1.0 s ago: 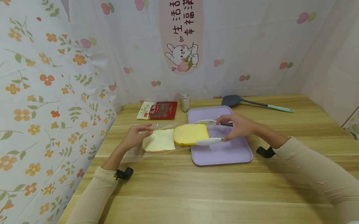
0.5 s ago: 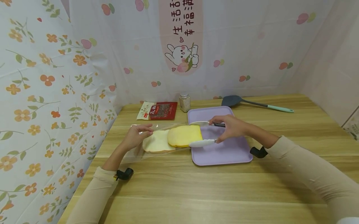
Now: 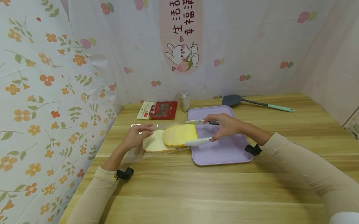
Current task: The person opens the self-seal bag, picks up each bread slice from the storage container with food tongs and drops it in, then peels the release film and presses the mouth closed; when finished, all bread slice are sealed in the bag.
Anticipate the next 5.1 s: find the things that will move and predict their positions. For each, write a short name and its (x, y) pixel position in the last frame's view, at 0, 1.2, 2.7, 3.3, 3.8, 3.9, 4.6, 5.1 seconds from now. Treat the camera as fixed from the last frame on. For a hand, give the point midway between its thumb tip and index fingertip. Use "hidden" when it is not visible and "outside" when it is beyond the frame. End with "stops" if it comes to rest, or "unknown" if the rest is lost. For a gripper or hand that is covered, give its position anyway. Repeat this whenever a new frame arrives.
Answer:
metal food tongs with white tips: (213, 132) (198, 136) (189, 136) (189, 137) (190, 137) stops
yellow bread slice: (180, 135) (168, 139) (158, 139) stops
right hand: (209, 133) (196, 137) (185, 138) (186, 138) (187, 138) (187, 139) stops

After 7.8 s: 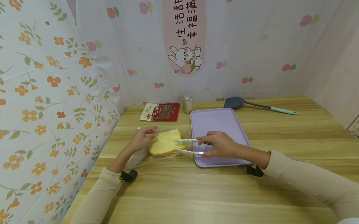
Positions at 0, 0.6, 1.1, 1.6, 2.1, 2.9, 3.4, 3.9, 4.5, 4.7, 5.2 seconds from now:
metal food tongs with white tips: (205, 147) (215, 146) (227, 142) (242, 140) (261, 136) (287, 135) (291, 139) (293, 139) stops
left hand: (157, 136) (153, 134) (151, 132) (153, 135) (153, 135) (154, 136) (154, 136) (156, 137) (159, 131) (164, 127) (170, 122)
right hand: (202, 152) (213, 151) (226, 145) (240, 143) (259, 138) (283, 134) (287, 136) (288, 137) (270, 127) (251, 131) (211, 139)

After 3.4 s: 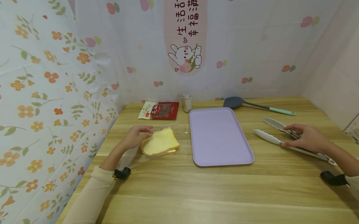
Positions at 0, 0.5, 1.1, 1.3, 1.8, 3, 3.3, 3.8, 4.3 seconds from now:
left hand: (153, 135) (155, 135) (158, 130) (163, 126) (169, 121) (175, 125) (174, 125) (170, 125) (173, 127)
right hand: (286, 136) (286, 137) (269, 127) (251, 131) (211, 138) (181, 163) (179, 162) (179, 172) (181, 172)

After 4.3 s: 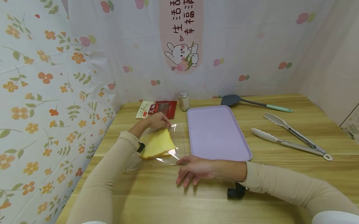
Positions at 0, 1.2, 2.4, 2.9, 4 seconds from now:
left hand: (170, 126) (181, 125) stops
right hand: (179, 171) (190, 135) (185, 126) stops

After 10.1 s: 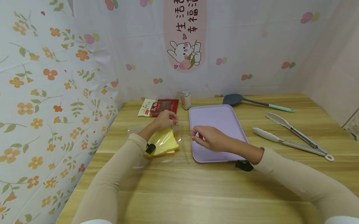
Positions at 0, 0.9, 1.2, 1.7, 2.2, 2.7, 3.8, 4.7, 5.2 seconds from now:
thin clear release film strip: (187, 146) (187, 156) (193, 166) (212, 185) (237, 155) (269, 129) (260, 133) hidden hidden
right hand: (194, 139) (208, 155) (216, 169) (230, 190) (250, 142) (268, 110) (254, 111) (250, 116) (247, 115)

